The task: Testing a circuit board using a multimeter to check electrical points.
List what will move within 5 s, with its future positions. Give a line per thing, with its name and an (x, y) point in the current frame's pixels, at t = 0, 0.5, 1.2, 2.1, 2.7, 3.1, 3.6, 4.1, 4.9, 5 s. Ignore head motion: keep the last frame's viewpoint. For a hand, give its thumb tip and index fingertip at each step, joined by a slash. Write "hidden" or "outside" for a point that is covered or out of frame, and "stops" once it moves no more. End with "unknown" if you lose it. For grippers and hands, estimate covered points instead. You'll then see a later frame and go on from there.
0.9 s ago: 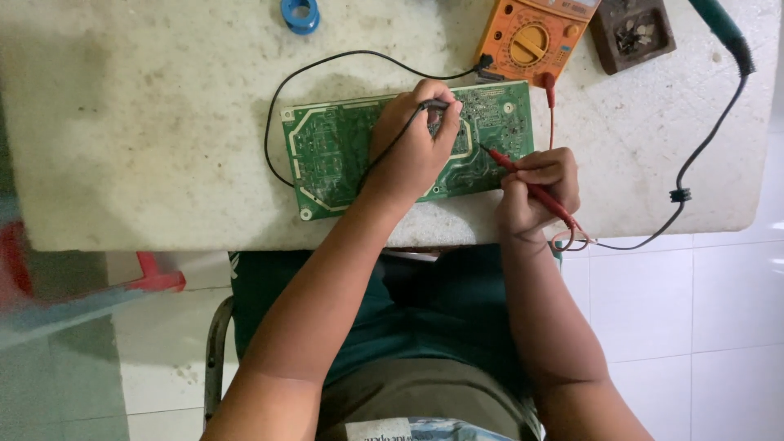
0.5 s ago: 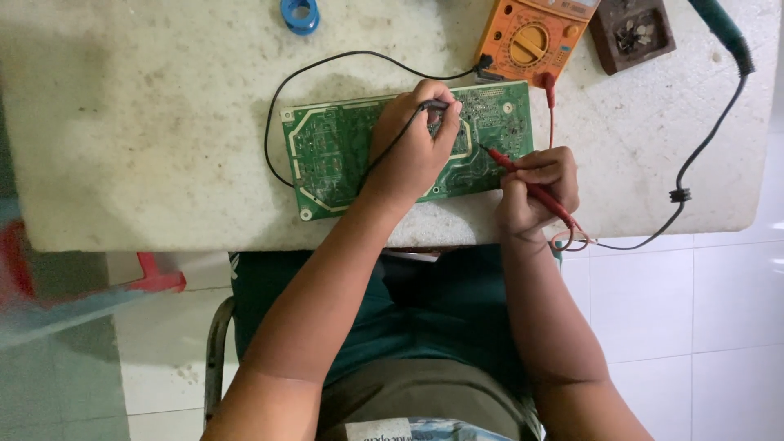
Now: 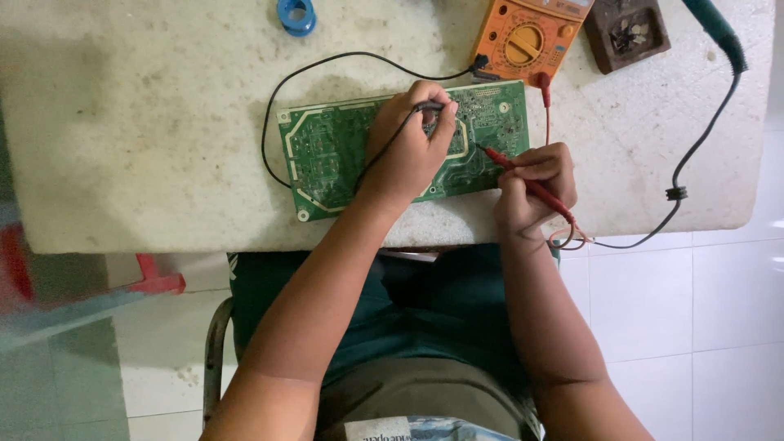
right hand: (511, 174)/(514, 183) (520, 171)/(526, 177) (521, 171)/(526, 178) (515, 169)/(525, 178) (517, 168)/(526, 178) (520, 164)/(522, 170) stops

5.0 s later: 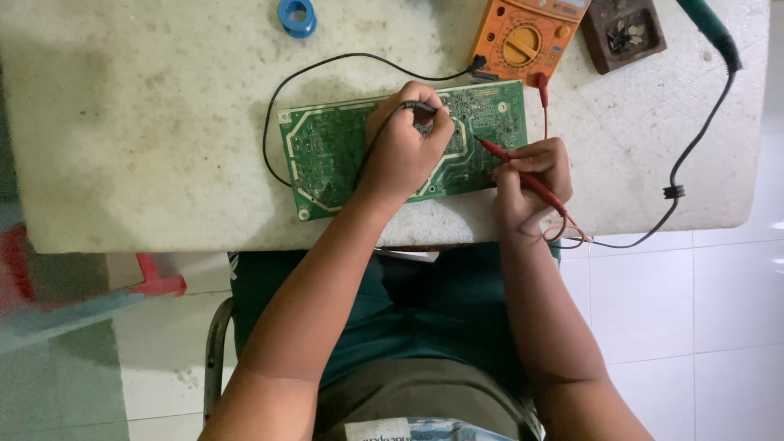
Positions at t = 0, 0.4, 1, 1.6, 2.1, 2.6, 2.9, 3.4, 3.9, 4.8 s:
right hand: (517, 161)/(520, 168) (518, 162)/(518, 165) (515, 160)/(519, 167) (506, 152)/(508, 160) (504, 154)/(506, 160) (503, 156)/(510, 165) (503, 155)/(510, 164) (503, 157)/(510, 166) (501, 155)/(508, 162) (514, 154)/(517, 167)

